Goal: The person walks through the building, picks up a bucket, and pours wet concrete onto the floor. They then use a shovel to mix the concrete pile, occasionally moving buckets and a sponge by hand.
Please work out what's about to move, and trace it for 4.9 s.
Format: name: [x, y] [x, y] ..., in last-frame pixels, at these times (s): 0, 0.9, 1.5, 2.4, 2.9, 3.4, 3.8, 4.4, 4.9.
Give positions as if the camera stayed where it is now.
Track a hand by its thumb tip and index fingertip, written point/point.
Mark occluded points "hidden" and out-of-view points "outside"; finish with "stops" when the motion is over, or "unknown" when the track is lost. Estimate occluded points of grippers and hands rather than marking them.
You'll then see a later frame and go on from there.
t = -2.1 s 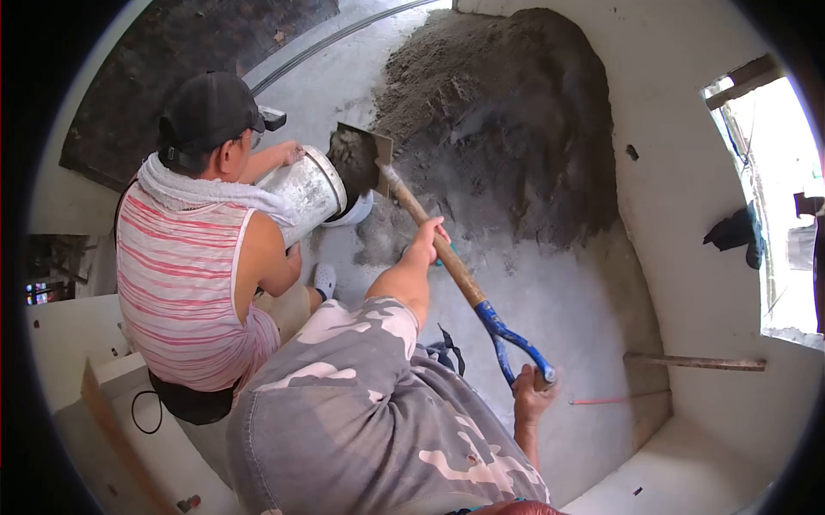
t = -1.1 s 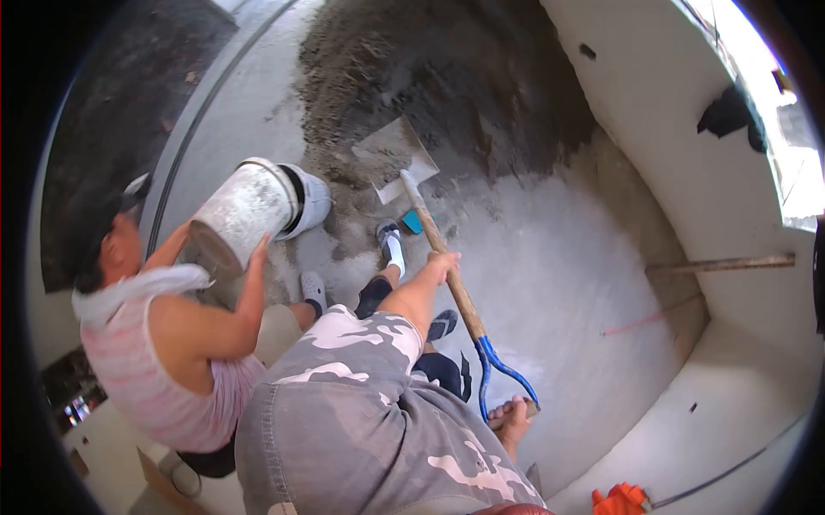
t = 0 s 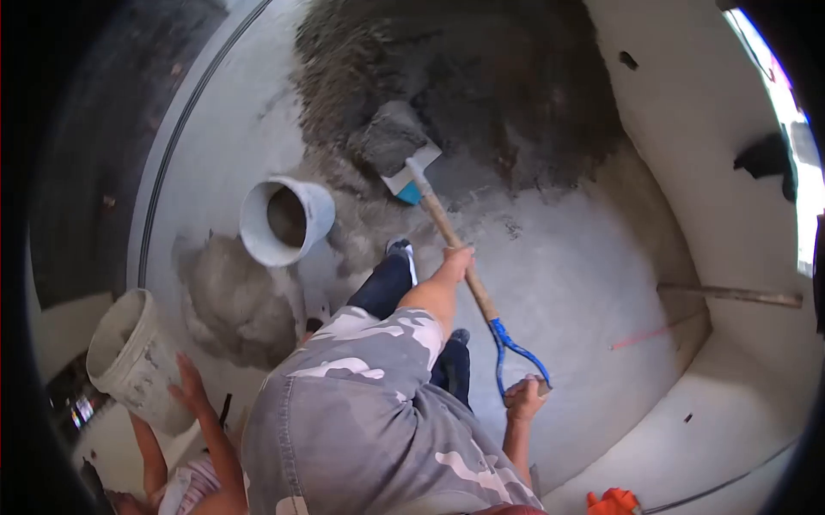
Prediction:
shovel with wooden shaft and blue handle: [456, 247] [395, 261] [501, 305] [476, 230] [413, 225] [404, 241] [417, 269] [447, 207] [418, 133]
left hand: [458, 260]/[448, 262] [392, 281]/[393, 294] [534, 306]/[529, 309] [505, 191]/[500, 196] [390, 176]/[393, 188] [410, 229]/[409, 242] [421, 244]/[418, 249] [396, 158]/[396, 169] [326, 104]/[335, 113]
right hand: [531, 377]/[531, 378] [494, 432]/[500, 430] [546, 449]/[543, 454] [594, 322]/[596, 323] [578, 323]/[583, 321] [514, 402]/[519, 402] [457, 373]/[458, 381] [510, 257]/[504, 281] [600, 101]/[620, 92]

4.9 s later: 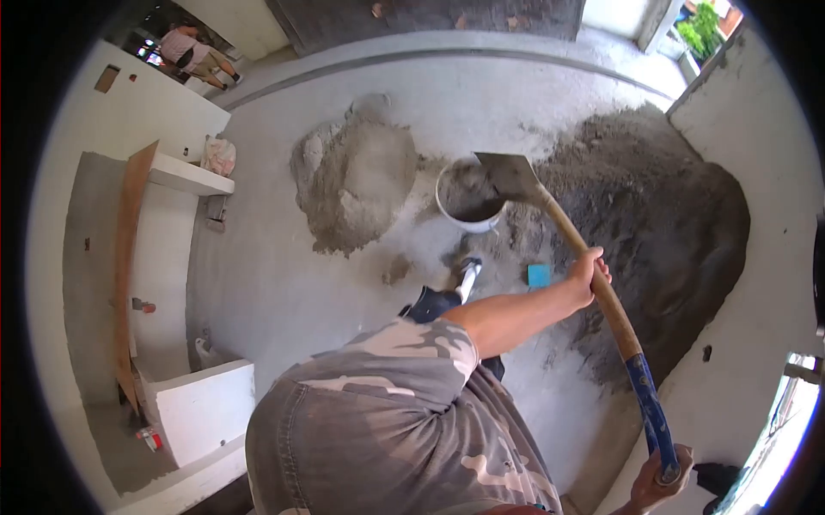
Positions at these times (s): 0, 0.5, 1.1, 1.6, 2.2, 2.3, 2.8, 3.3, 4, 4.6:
shovel with wooden shaft and blue handle: [594, 273] [630, 243] [667, 208] [672, 216] stops
white plastic bucket: [470, 194] [470, 194] [470, 194] [470, 194] [474, 198] [475, 202] [418, 172] [427, 177] [421, 172] [360, 148]

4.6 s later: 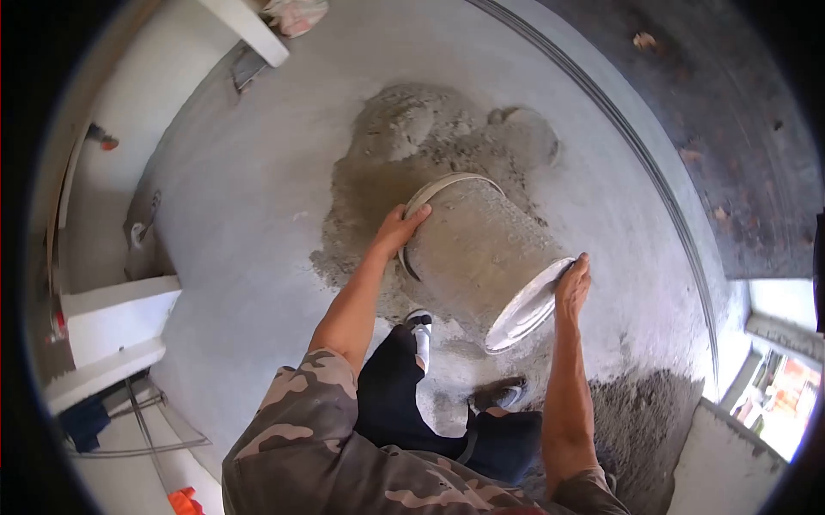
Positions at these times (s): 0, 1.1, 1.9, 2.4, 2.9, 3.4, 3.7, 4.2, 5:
white plastic bucket: [480, 261] [211, 272] [189, 289] [196, 288] stops
teal sponge: [495, 461] [495, 461] [495, 461] [495, 461] [495, 461] [495, 461] [495, 461] [499, 500] [217, 483]
left hand: [429, 208]/[416, 212] [169, 285]/[161, 272] [186, 313]/[181, 304] outside outside [489, 496]/[507, 480] [492, 478]/[514, 469] [493, 510]/[511, 496] [220, 499]/[197, 482]
right hand: [586, 258]/[581, 260] [443, 433]/[460, 421] [301, 514]/outside outside unknown

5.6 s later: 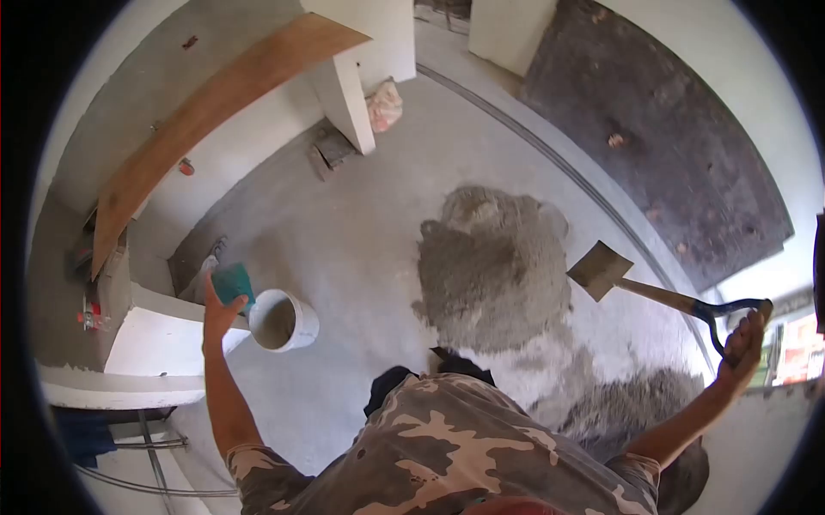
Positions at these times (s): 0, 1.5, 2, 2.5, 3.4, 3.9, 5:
shovel with wooden shaft and blue handle: [664, 296] [551, 127] [546, 116] [465, 109] [469, 140] [464, 151] [420, 132]
teal sponge: [233, 286] hidden hidden [292, 61] stops
left hand: [242, 299]/[211, 270] outside [523, 46]/[527, 51] [491, 105]/[481, 106] [465, 125]/[466, 126] [466, 129]/[467, 127] [409, 120]/[412, 119]
right hand: [758, 317]/[755, 309] [558, 60]/[568, 67] [555, 45]/[559, 52] [466, 19]/[462, 21] [465, 58]/[465, 56] [463, 51]/[462, 50] [403, 57]/[402, 54]

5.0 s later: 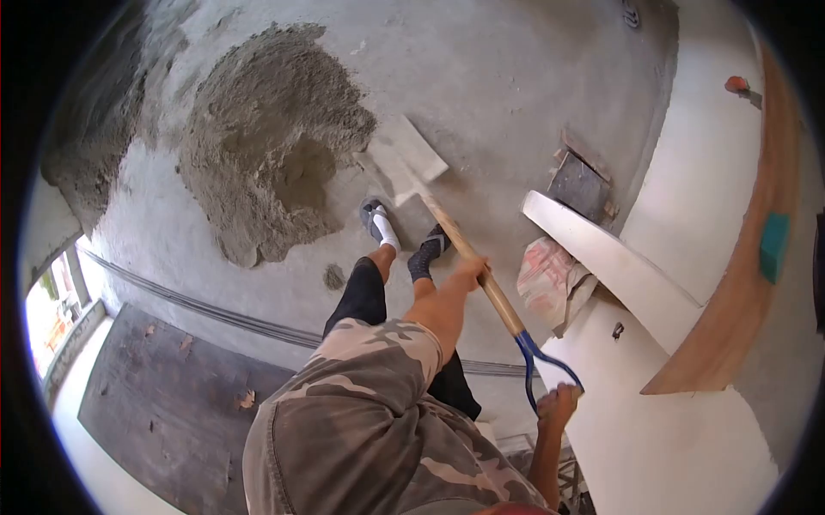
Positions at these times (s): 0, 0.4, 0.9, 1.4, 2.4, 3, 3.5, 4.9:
shovel with wooden shaft and blue handle: [472, 260] [406, 190] [260, 99] hidden outside hidden hidden hidden
left hand: [489, 256]/[485, 261] [398, 154]/[397, 160] [268, 82]/[267, 94] outside outside outside unknown
right hand: [560, 384]/[565, 390] [522, 305]/[526, 310] [506, 182]/[543, 170] unknown

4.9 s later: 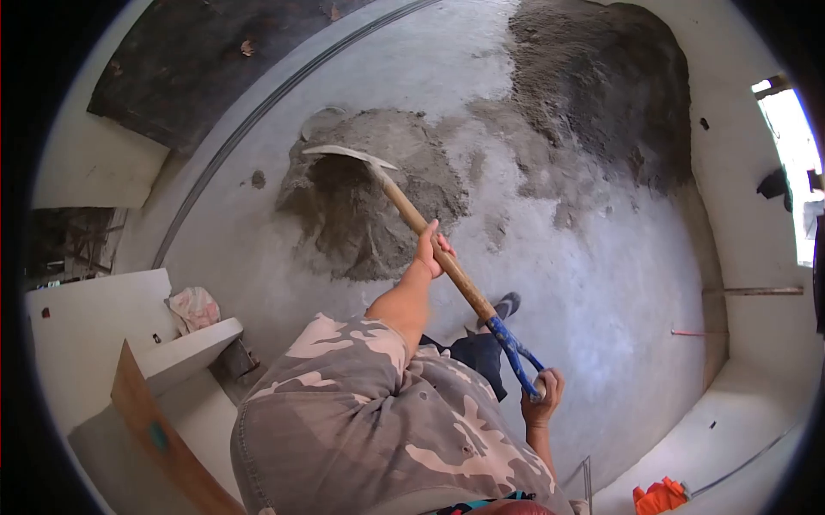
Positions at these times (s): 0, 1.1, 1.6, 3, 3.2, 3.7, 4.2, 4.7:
shovel with wooden shaft and blue handle: [441, 254] [521, 231] [521, 216] [559, 164] [527, 144] [504, 123] [474, 87] [544, 80]
left hand: [436, 222]/[434, 240] [510, 220]/[509, 226] [519, 208]/[517, 214] [545, 165]/[548, 171] [506, 148]/[508, 154] [490, 116]/[494, 125] [453, 76]/[458, 84] [544, 85]/[548, 90]
right hand: [532, 381]/[542, 376] [602, 277]/[606, 281] [634, 281]/[638, 284] [655, 174]/[660, 178] [615, 142]/[622, 146] [641, 136]/[642, 138] [606, 110]/[609, 109] [640, 58]/[644, 59]

